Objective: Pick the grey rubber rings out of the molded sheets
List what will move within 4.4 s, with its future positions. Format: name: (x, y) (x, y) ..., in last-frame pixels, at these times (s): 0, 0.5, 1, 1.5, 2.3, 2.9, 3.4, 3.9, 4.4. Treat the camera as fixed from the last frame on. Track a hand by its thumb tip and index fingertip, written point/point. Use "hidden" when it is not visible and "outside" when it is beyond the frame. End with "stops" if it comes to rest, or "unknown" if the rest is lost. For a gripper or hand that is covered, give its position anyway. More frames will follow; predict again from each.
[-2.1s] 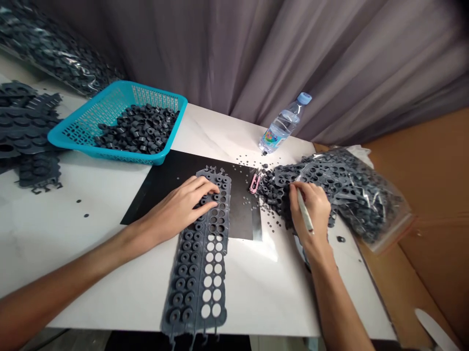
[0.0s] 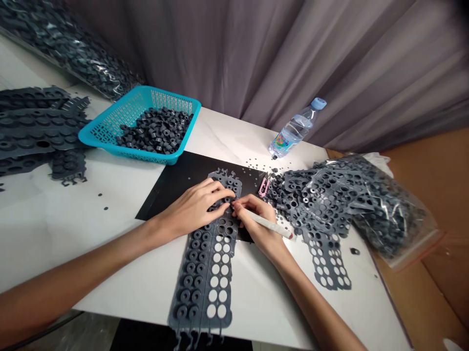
white craft knife: (265, 222) (269, 227) (269, 239) (314, 220) (270, 210) (266, 211) stops
grey rubber ring: hidden (222, 175) (234, 206) hidden hidden hidden hidden hidden hidden
left hand: (225, 201)/(232, 200) (222, 172)/(224, 172) (232, 203)/(233, 202) (228, 196)/(227, 194) (224, 195)/(229, 195) (223, 195)/(227, 196) stops
right hand: (236, 204)/(235, 209) (239, 203)/(237, 207) (243, 206)/(237, 204) (298, 190)/(294, 188) (241, 195)/(241, 197) (237, 198)/(237, 200) stops

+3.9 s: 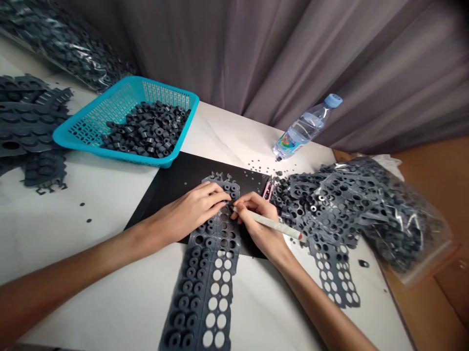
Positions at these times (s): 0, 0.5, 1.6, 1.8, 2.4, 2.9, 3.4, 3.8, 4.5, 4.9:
white craft knife: (270, 223) (268, 224) (270, 224) (269, 224) (269, 226) (279, 222) (335, 236) (292, 223) (274, 216) (271, 217)
grey rubber ring: hidden hidden hidden hidden (216, 165) (228, 202) hidden hidden hidden hidden
left hand: (221, 204)/(231, 206) (220, 206)/(230, 207) (220, 202)/(231, 205) (220, 202)/(231, 205) (216, 163)/(219, 167) (228, 199)/(232, 199) (262, 207)/(269, 203) (241, 184)/(243, 184) (233, 195)/(238, 193) (237, 193)/(239, 196)
right hand: (237, 205)/(238, 208) (236, 206)/(236, 210) (237, 204)/(236, 207) (237, 205)/(236, 208) (237, 207)/(237, 211) (249, 195)/(246, 199) (309, 186)/(302, 185) (263, 194)/(259, 197) (245, 198)/(244, 201) (243, 201)/(244, 205)

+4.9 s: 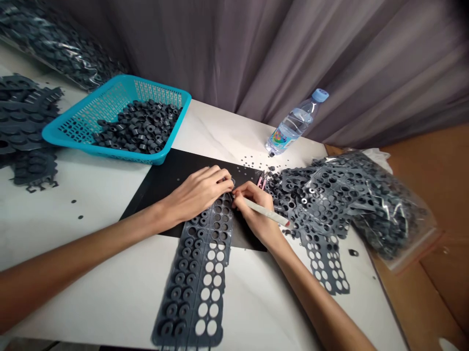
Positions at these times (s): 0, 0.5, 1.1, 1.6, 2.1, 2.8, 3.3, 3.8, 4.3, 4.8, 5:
white craft knife: (262, 210) (272, 211) (281, 221) (270, 217) (259, 208) (256, 210) (271, 211) (291, 209) (266, 203) (262, 205) (260, 207)
left hand: (229, 187)/(231, 190) (228, 182)/(233, 181) (229, 185)/(229, 185) (220, 189)/(227, 187) (219, 188)/(225, 188) (219, 183)/(227, 186) (223, 169)/(223, 170) (236, 177)/(240, 176) (227, 182)/(234, 180) (230, 178)/(234, 181) (229, 146)/(230, 148)
right hand: (235, 195)/(236, 199) (245, 187)/(243, 191) (257, 187)/(256, 188) (249, 187)/(246, 183) (231, 195)/(230, 195) (229, 195)/(231, 200) (243, 186)/(242, 188) (263, 181)/(262, 182) (239, 185)/(239, 189) (236, 188)/(239, 193) (237, 188)/(238, 193)

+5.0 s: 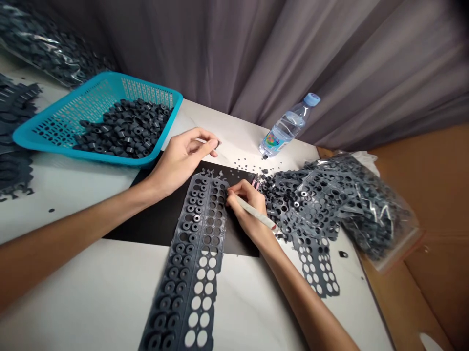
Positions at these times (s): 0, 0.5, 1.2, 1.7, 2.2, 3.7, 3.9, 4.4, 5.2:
white craft knife: (254, 212) (270, 216) (292, 236) (308, 247) (256, 207) (262, 212) (258, 223) (304, 211) outside
grey molded rubber sheet: (193, 256) (193, 256) (193, 256) (193, 256) (194, 260) (192, 262) (192, 262) (192, 261) (210, 217)
grey rubber ring: (218, 143) (230, 177) (247, 186) hidden hidden hidden hidden hidden hidden
left hand: (222, 150)/(223, 152) (233, 173)/(235, 174) (247, 183)/(253, 186) (259, 198)/(265, 198) (218, 184)/(222, 182) (216, 183)/(221, 184) (217, 186)/(222, 187) (216, 193)/(219, 182) (222, 162)/(217, 160)
right hand: (230, 193)/(231, 197) (248, 185)/(247, 188) (275, 187)/(274, 187) (294, 192)/(292, 187) (227, 188)/(226, 192) (238, 183)/(235, 187) (236, 188)/(230, 187) (292, 186)/(286, 186) (221, 285)/(219, 275)

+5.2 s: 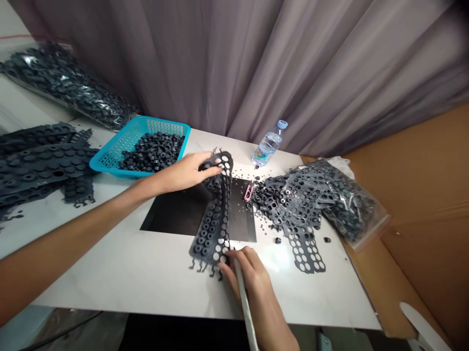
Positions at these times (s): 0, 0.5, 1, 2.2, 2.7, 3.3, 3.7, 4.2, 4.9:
white craft knife: (245, 304) (241, 254) (239, 162) (249, 227) (246, 230) (244, 237) (255, 228) (255, 232) (246, 228)
grey molded rubber sheet: (216, 208) (214, 192) (211, 200) (206, 193) stops
grey rubber ring: hidden hidden hidden hidden (208, 216) (200, 180) (208, 210) (208, 206) hidden
left hand: (222, 170)/(219, 170) (207, 161)/(203, 163) (198, 217)/(196, 226) (212, 195)/(209, 174) (206, 220)/(210, 217) (202, 189)/(203, 192) (208, 205)/(213, 207) (207, 200)/(212, 201) (208, 211)/(211, 210)
right hand: (227, 257)/(226, 251) (235, 224)/(234, 225) (232, 157)/(229, 161) (222, 219)/(222, 223) (219, 220)/(219, 224) (217, 222)/(218, 227) (228, 210)/(228, 216) (227, 213)/(227, 218) (218, 214)/(218, 220)

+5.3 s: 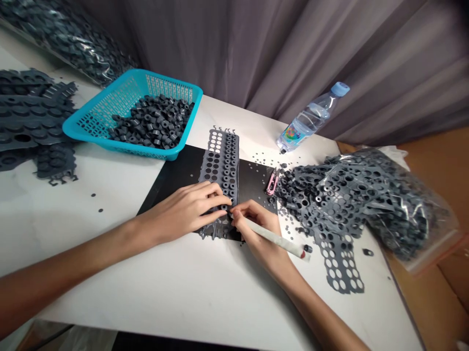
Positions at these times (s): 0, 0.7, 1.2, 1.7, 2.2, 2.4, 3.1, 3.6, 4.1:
white craft knife: (272, 236) (282, 234) (280, 235) (279, 233) (276, 238) (274, 241) (272, 237) (271, 240) (279, 238)
grey rubber ring: hidden (216, 187) (213, 176) hidden hidden hidden hidden hidden hidden
left hand: (222, 211)/(229, 210) (216, 182)/(218, 184) (209, 168)/(215, 169) (210, 167)/(212, 164) (233, 201)/(237, 205) (205, 140)/(206, 141) (223, 210)/(225, 207) (224, 207)/(228, 215) (155, 120)/(150, 112)
right hand: (234, 212)/(233, 219) (245, 205)/(242, 211) (243, 208)/(240, 213) (244, 209)/(241, 213) (242, 210)/(241, 218) (242, 212)/(241, 219) (234, 212)/(233, 218) (233, 212)/(235, 220) (242, 208)/(240, 214)

